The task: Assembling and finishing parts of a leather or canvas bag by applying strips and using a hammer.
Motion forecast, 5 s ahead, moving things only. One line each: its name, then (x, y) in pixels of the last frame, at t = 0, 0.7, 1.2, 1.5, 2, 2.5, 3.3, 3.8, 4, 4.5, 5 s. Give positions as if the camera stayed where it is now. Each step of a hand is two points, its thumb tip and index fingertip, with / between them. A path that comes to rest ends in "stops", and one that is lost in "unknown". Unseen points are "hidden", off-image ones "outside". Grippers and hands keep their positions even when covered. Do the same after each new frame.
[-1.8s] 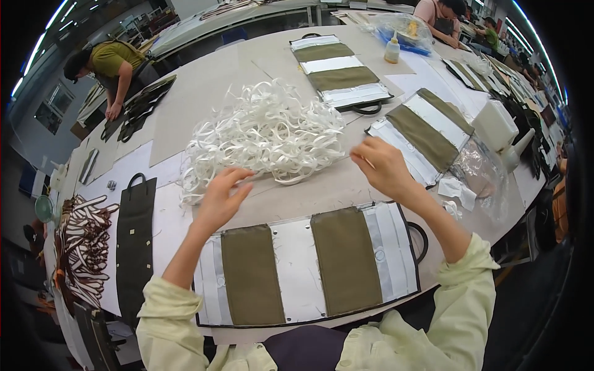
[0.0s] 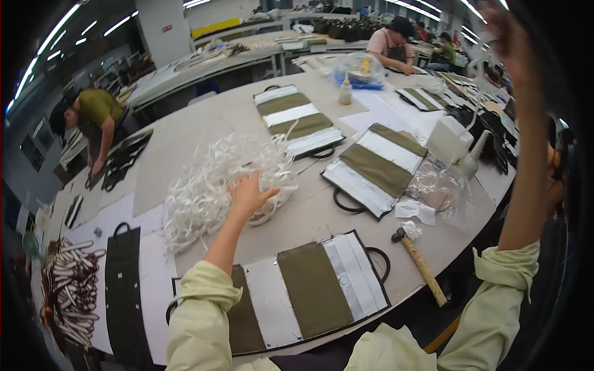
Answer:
thin white tape strip: hidden (217, 112) (190, 136) (176, 152) (215, 111) (231, 155) (264, 279) (255, 269) (239, 271) (241, 265) (241, 266)
left hand: (275, 188)/(254, 173) (152, 89)/(169, 98) (100, 133)/(107, 134) (98, 155)/(103, 161) (106, 152)/(114, 153) (202, 136)/(198, 142) (193, 296)/(199, 297) (195, 291)/(199, 294) (195, 293)/(199, 295) (198, 300)/(192, 288) (204, 304)/(195, 289)

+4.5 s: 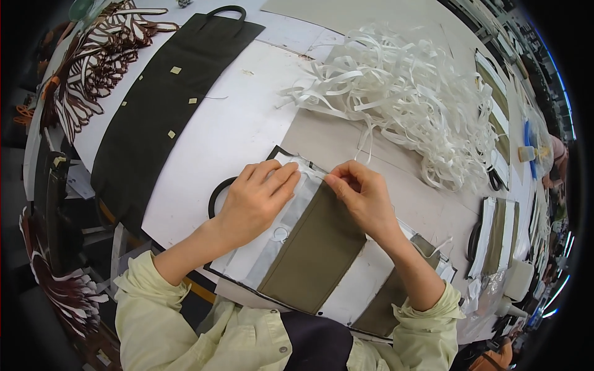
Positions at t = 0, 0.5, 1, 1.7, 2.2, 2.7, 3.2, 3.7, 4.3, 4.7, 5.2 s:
thin white tape strip: (397, 221) (392, 218) (387, 215) (390, 218) (380, 212) (375, 215) (378, 217) (382, 222) stops
left hand: (286, 192)/(297, 174) (287, 200)/(297, 175) (284, 201)/(292, 175) (282, 200)/(291, 173) (278, 198)/(295, 171) (281, 206)/(296, 171) (295, 222)/(300, 172) (305, 232)/(313, 179) (316, 235)/(333, 191) (332, 238)/(351, 196) (351, 248)/(380, 218)
right hand: (326, 180)/(331, 179) (306, 167)/(313, 174) (307, 163)/(314, 172) (301, 162)/(307, 169) (419, 234)/(418, 241) (414, 239)/(413, 243) (414, 239)/(413, 244) (411, 242)/(412, 243) (410, 239)/(412, 242) stops

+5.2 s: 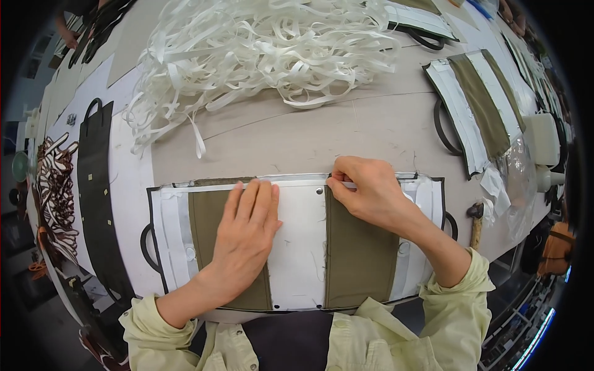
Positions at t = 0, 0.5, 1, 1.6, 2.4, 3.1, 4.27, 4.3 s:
thin white tape strip: (292, 183) (290, 179) (303, 181) (306, 183) (303, 182) (306, 182) (300, 177) (294, 175)
left hand: (277, 228)/(275, 185) (307, 221)/(313, 182) (304, 219)/(312, 184) (304, 219)/(320, 184) (372, 210)/(397, 183) (379, 211)/(402, 183) (328, 221)/(335, 183) (311, 223)/(315, 183)
right hand: (334, 180)/(343, 181) (331, 180)/(339, 177) (416, 185)/(417, 187) (410, 181)/(415, 183) (407, 179)/(411, 181) (427, 195)/(429, 187) (420, 204)/(421, 182) (420, 204)/(421, 181)

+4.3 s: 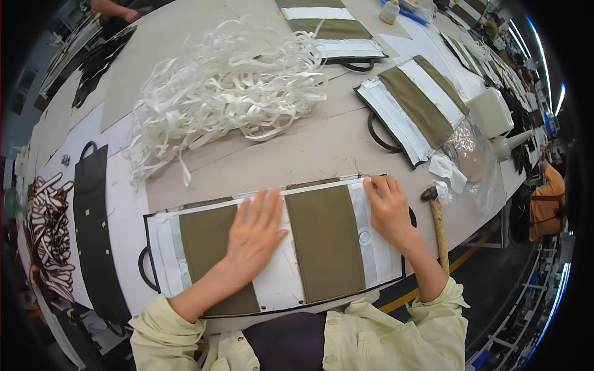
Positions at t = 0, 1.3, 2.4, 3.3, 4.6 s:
thin white tape strip: (260, 196) (249, 202) stops
left hand: (281, 233)/(277, 198) (160, 215)/(158, 213) (152, 232)/(152, 219) (159, 239)/(155, 225) (158, 240)/(157, 222)
right hand: (374, 200)/(368, 180) (175, 212)/(171, 205) (179, 214)/(168, 213) (167, 213)/(162, 210) (180, 222)/(166, 218)

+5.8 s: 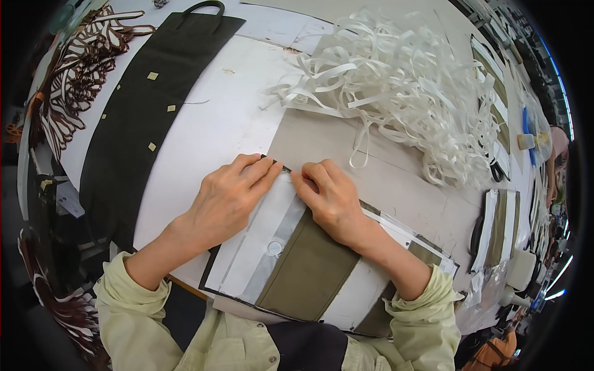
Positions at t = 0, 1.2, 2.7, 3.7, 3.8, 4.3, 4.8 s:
left hand: (248, 188)/(277, 165) (239, 182)/(254, 160) (261, 196)/(282, 169) (275, 205)/(298, 174) (276, 206)/(297, 174) (286, 213)/(311, 181) (295, 221)/(321, 188)
right hand: (306, 191)/(300, 177) (303, 194)/(296, 182) (319, 184)/(317, 179) (323, 194)/(318, 183) (329, 191)/(325, 182) (342, 208)/(331, 191) (363, 224)/(355, 204)

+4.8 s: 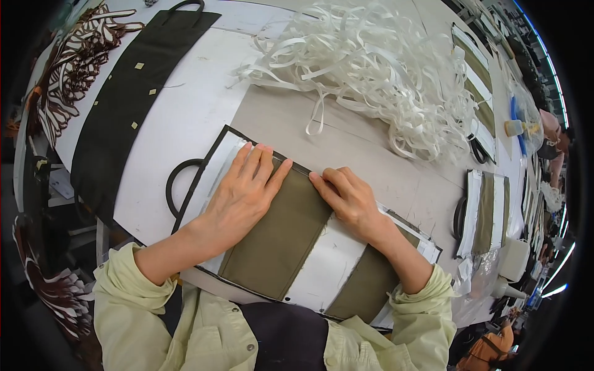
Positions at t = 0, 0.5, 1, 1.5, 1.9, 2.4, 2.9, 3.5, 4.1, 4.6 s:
left hand: (257, 191)/(281, 158) (267, 196)/(290, 163) (263, 198)/(290, 165) (264, 199)/(291, 167) (269, 198)/(299, 169) (283, 204)/(313, 175) (302, 214)/(323, 185) unknown
right hand: (329, 197)/(317, 173) (338, 196)/(327, 178) (341, 193)/(341, 185) (342, 204)/(337, 189) (337, 204)/(336, 191) (335, 204)/(336, 194) (340, 197)/(338, 189) (346, 200)/(343, 194) (349, 199)/(349, 195) (354, 205)/(355, 197)

